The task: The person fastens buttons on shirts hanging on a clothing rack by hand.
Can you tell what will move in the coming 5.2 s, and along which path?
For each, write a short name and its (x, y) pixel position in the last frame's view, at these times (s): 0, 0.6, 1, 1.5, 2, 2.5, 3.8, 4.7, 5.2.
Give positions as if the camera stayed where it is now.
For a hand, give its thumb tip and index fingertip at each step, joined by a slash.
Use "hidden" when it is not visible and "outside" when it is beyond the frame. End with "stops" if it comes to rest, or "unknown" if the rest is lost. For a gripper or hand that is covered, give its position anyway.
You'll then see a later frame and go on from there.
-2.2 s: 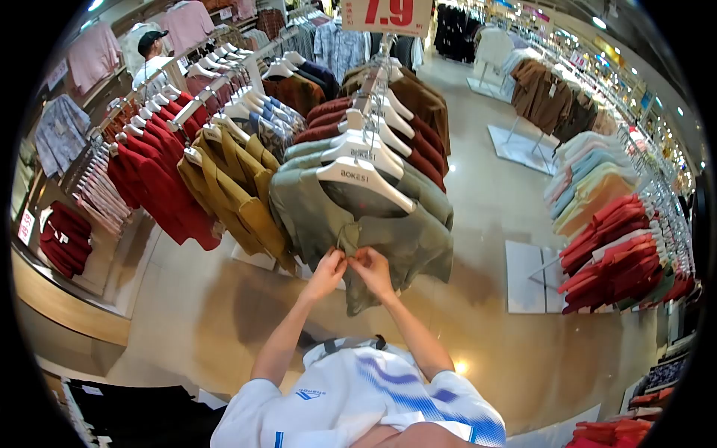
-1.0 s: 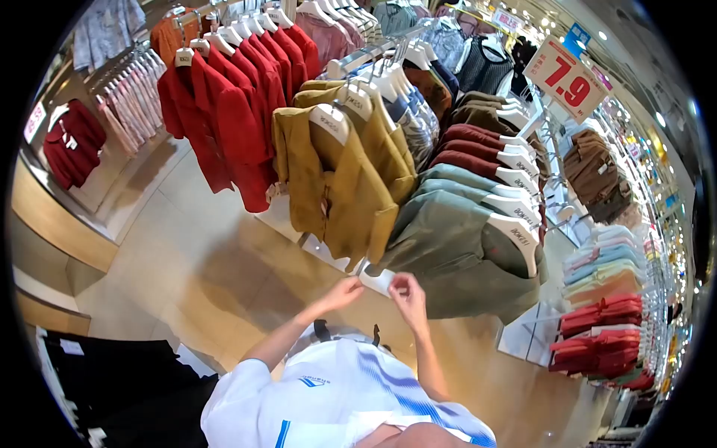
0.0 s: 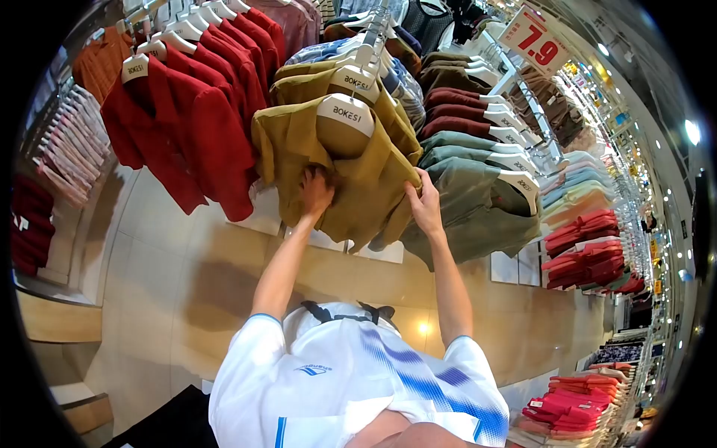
left hand: (330, 182)/(319, 172) (327, 219)/(322, 220) (329, 230)/(323, 232) (302, 199)/(289, 196) (338, 254)/(332, 246) (339, 246)/(333, 247) (340, 242)/(337, 241) stops
right hand: (407, 182)/(412, 168) (365, 232)/(373, 216) (330, 241)/(336, 230) (351, 225)/(340, 228) (355, 213)/(341, 214) (342, 236)/(342, 238) (349, 241)/(354, 235) stops

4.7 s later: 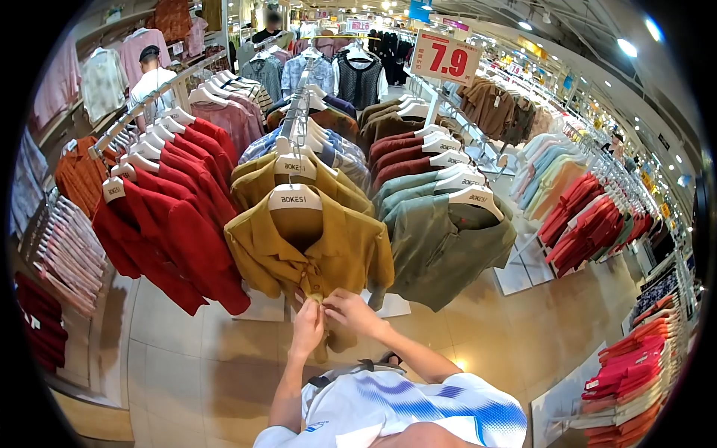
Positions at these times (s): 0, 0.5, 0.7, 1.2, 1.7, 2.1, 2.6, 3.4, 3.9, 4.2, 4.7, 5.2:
left hand: (323, 307)/(319, 310) (322, 308)/(319, 309) (323, 309)/(319, 309) (319, 307)/(317, 306) (307, 302)/(308, 305) (319, 308)/(318, 308) (322, 310)/(317, 309) (322, 309)/(319, 305) (317, 305)/(316, 300) stops

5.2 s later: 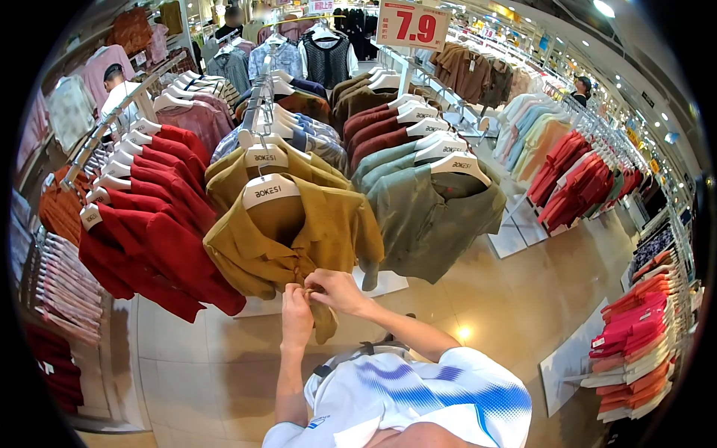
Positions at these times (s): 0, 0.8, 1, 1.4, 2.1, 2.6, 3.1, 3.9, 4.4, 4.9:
left hand: (307, 294)/(304, 291) (303, 295)/(302, 292) (306, 296)/(303, 291) (306, 296)/(303, 293) (300, 290)/(301, 290) (262, 287)/(265, 286) (273, 291)/(275, 292) (281, 299)/(285, 302) (293, 303)/(291, 303) (296, 304)/(289, 302)
right hand: (313, 294)/(311, 282) (312, 293)/(310, 285) (311, 292)/(309, 283) (310, 291)/(306, 284) (309, 287)/(301, 283) (325, 299)/(322, 294) (299, 295)/(301, 289) (307, 300)/(307, 291) (307, 300)/(305, 292) (304, 304)/(299, 297)

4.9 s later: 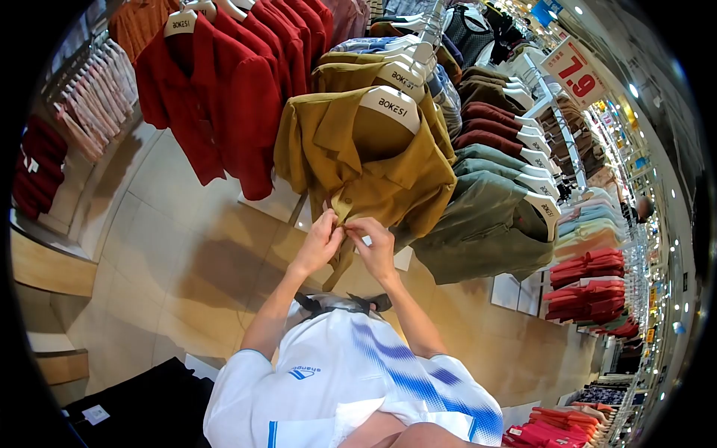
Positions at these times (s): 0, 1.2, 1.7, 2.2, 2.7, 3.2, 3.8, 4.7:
left hand: (341, 228)/(337, 222) (345, 228)/(344, 223) (343, 228)/(347, 224) (341, 224)/(343, 219) (342, 225)/(340, 215) (349, 240)/(345, 227) (341, 223)/(345, 222) (354, 237)/(347, 223)
right hand: (351, 232)/(352, 224) (352, 233)/(355, 215) (352, 231)/(354, 220) (352, 224)/(355, 219) (350, 220)/(350, 214) (372, 196)/(373, 192) (354, 234)/(355, 223) (352, 232)/(357, 226)

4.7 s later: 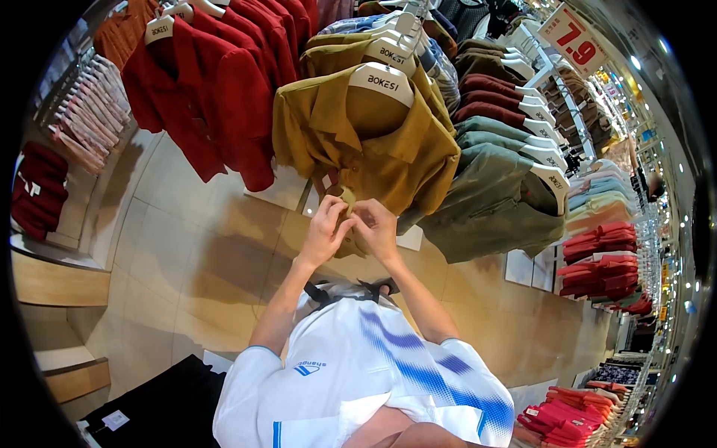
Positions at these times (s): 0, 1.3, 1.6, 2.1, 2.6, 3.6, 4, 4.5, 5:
left hand: (354, 219)/(346, 207) (341, 211)/(340, 208) (342, 209)/(340, 207) (341, 207)/(338, 206) (341, 210)/(341, 210) (347, 208)/(343, 201) (346, 209)/(343, 196) (343, 206)/(342, 196) (340, 206)/(338, 198)

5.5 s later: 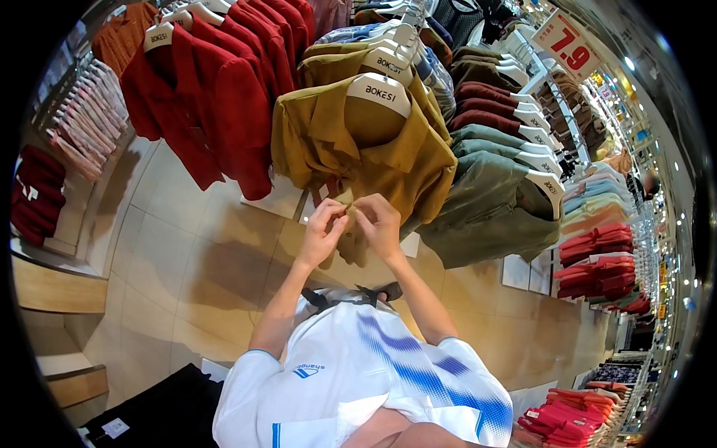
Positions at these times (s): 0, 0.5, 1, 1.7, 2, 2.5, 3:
left hand: (346, 216)/(346, 210) (345, 213)/(342, 210) (328, 188)/(330, 193) (348, 227)/(336, 221) (348, 222)/(337, 214) (331, 229)/(328, 225) (326, 248)/(318, 244)
right hand: (356, 211)/(358, 203) (354, 214)/(357, 206) (350, 219)/(351, 209) (361, 203)/(362, 212) (359, 207)/(362, 216) (413, 197)/(422, 185) (424, 156)/(431, 145)

